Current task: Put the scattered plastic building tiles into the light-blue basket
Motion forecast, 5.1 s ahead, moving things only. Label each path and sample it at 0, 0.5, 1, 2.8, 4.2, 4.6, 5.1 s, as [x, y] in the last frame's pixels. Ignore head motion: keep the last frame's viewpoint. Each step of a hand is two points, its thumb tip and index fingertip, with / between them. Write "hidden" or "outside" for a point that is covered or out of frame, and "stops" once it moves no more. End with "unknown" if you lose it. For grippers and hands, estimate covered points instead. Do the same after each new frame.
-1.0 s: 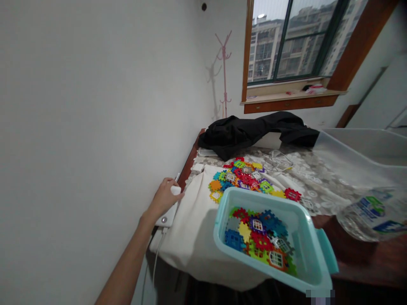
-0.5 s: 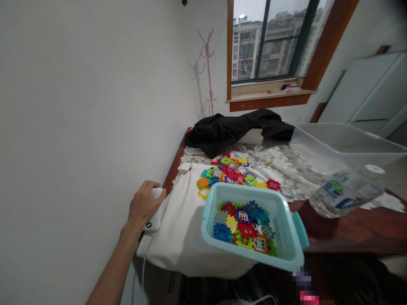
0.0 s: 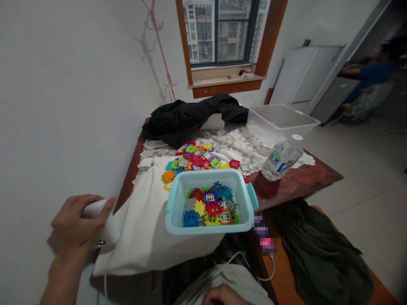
white power bank: [105, 224] [114, 218] [121, 216] [127, 206] stops
light-blue plastic basket: [210, 202] [210, 202] [210, 202] [210, 202] [206, 201] [204, 203] [205, 212]
left hand: [112, 197]/[102, 200] [123, 189]/[116, 190] [133, 182]/[126, 190] [131, 178]/[129, 181] [170, 202]/[177, 194] stops
right hand: outside [212, 300]/[206, 300] unknown

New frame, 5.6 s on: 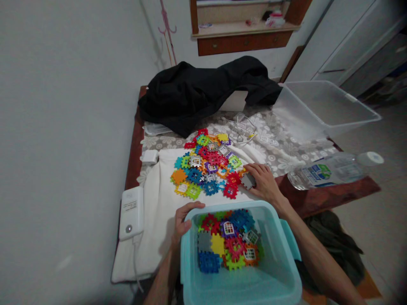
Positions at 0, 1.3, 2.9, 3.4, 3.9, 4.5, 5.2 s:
light-blue plastic basket: [238, 252] [240, 254] [235, 258] [234, 262] [234, 262] [233, 266] [231, 261]
bunch of gray and red tiles: hidden hidden [253, 189] [253, 189] [253, 189] [253, 189] [238, 181]
left hand: [188, 222]/[198, 207] [191, 221]/[198, 207] [191, 220]/[197, 207] [191, 219]/[198, 207] [192, 220]/[198, 208] [188, 224]/[194, 211] [197, 202]/[203, 207]
right hand: [242, 184]/[242, 167] [244, 180]/[242, 176] [231, 276]/[228, 234] outside/[217, 285] outside/[243, 276] [265, 202]/[253, 199] [241, 185]/[235, 174]

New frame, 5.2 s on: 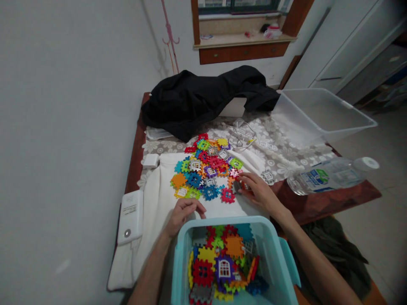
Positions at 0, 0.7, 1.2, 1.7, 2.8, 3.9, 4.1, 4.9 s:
bunch of gray and red tiles: [238, 186] [265, 181] [269, 179] [267, 178] [232, 187] [232, 189] [231, 188] [236, 191]
bunch of orange, green and blue tiles: hidden [209, 195] [206, 192] [162, 185] [182, 192] [179, 181] [179, 181] [183, 193]
left hand: [197, 206]/[203, 212] [212, 202]/[212, 186] [210, 199]/[209, 181] [157, 193]/[160, 175] [187, 200]/[185, 189] [177, 185]/[179, 175] [190, 186]/[185, 173] [182, 204]/[188, 189]
right hand: [241, 190]/[235, 179] [260, 188]/[265, 172] [266, 182]/[267, 174] [268, 179]/[264, 171] [227, 193]/[226, 181] [229, 190]/[226, 178] [225, 191]/[223, 177] [231, 193]/[228, 181]

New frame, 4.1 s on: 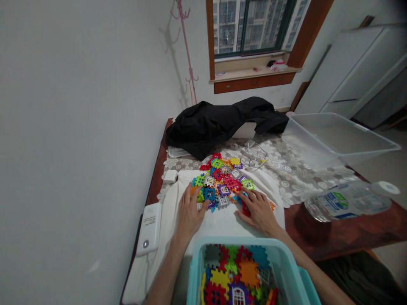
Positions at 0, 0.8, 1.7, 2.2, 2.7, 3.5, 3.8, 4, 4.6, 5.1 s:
bunch of gray and red tiles: [245, 206] [249, 209] [296, 290] [242, 285] [242, 285] [242, 285] [242, 285] [242, 285] hidden hidden
bunch of orange, green and blue tiles: [195, 196] [197, 208] [191, 217] [210, 267] [216, 289] [216, 289] [216, 289] [216, 289] hidden hidden
bunch of orange and light-blue tiles: hidden hidden [254, 211] [254, 211] [248, 210] [245, 208] [248, 207] [249, 207] [245, 289] [245, 289]
bunch of dark-blue tiles: hidden hidden hidden hidden [209, 199] [209, 199] [213, 206] [213, 206] [213, 206] [214, 212]
left hand: [205, 200]/[201, 188] [196, 218]/[203, 204] [198, 212]/[197, 208] [226, 288]/[226, 249] [207, 212]/[210, 205] [218, 220]/[211, 194] [208, 211]/[211, 199] [215, 216]/[213, 198] [214, 212]/[216, 199] [217, 217]/[216, 211]
right hand: [239, 209]/[236, 194] [245, 211]/[241, 199] outside/[277, 293] [255, 219]/[255, 197] [243, 219]/[243, 194] [238, 214]/[239, 194] [243, 209]/[241, 199] [245, 207]/[243, 199] [237, 197]/[234, 184] [241, 187]/[237, 177]

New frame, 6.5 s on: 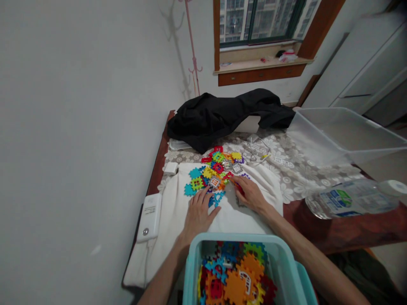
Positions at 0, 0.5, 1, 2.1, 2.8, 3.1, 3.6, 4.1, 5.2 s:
bunch of red and multicolored tiles: [239, 189] [243, 186] [245, 265] [232, 251] [232, 251] hidden hidden hidden hidden
bunch of dark-blue tiles: [212, 199] [212, 198] [203, 203] hidden hidden hidden hidden hidden hidden
bunch of purple and gray window tiles: hidden hidden [245, 179] [243, 195] [246, 205] [217, 244] stops
bunch of yellow, blue and red tiles: hidden hidden hidden hidden [212, 178] [212, 178] [214, 183] [215, 172] [235, 208]
left hand: [218, 206]/[215, 194] [213, 203]/[215, 198] [208, 199]/[209, 199] [214, 198]/[207, 180] [212, 197]/[214, 186] [200, 193]/[201, 181] [210, 189]/[201, 170] [207, 188]/[201, 171] [204, 192]/[212, 184]
right hand: [237, 189]/[229, 180] [239, 185]/[234, 182] [273, 299]/[233, 251] [238, 203]/[234, 191] [243, 225]/[239, 208] [218, 201]/[213, 181] [214, 194]/[212, 178] [223, 180]/[218, 175] [242, 205]/[230, 194]

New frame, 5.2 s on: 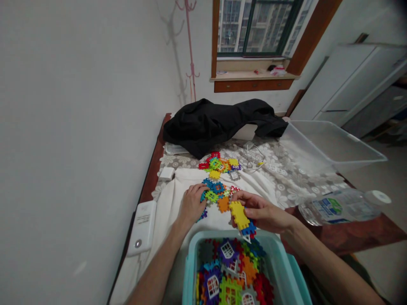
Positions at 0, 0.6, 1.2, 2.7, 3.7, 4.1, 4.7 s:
bunch of yellow, blue and red tiles: [242, 219] [248, 300] [256, 240] [214, 257] stops
small gray window tile: hidden hidden hidden hidden [211, 199] [200, 198] [218, 186]
left hand: [202, 200]/[210, 191] [203, 202]/[211, 190] [208, 191]/[208, 192] [208, 191]/[209, 192] [216, 197]/[216, 188] [198, 188]/[201, 190] [214, 190]/[212, 174]
right hand: [246, 215]/[233, 204] [255, 298]/[235, 286] [260, 237]/[246, 224] [254, 262]/[229, 236] [236, 211]/[234, 207] [258, 282]/[245, 281] [226, 180]/[224, 179]

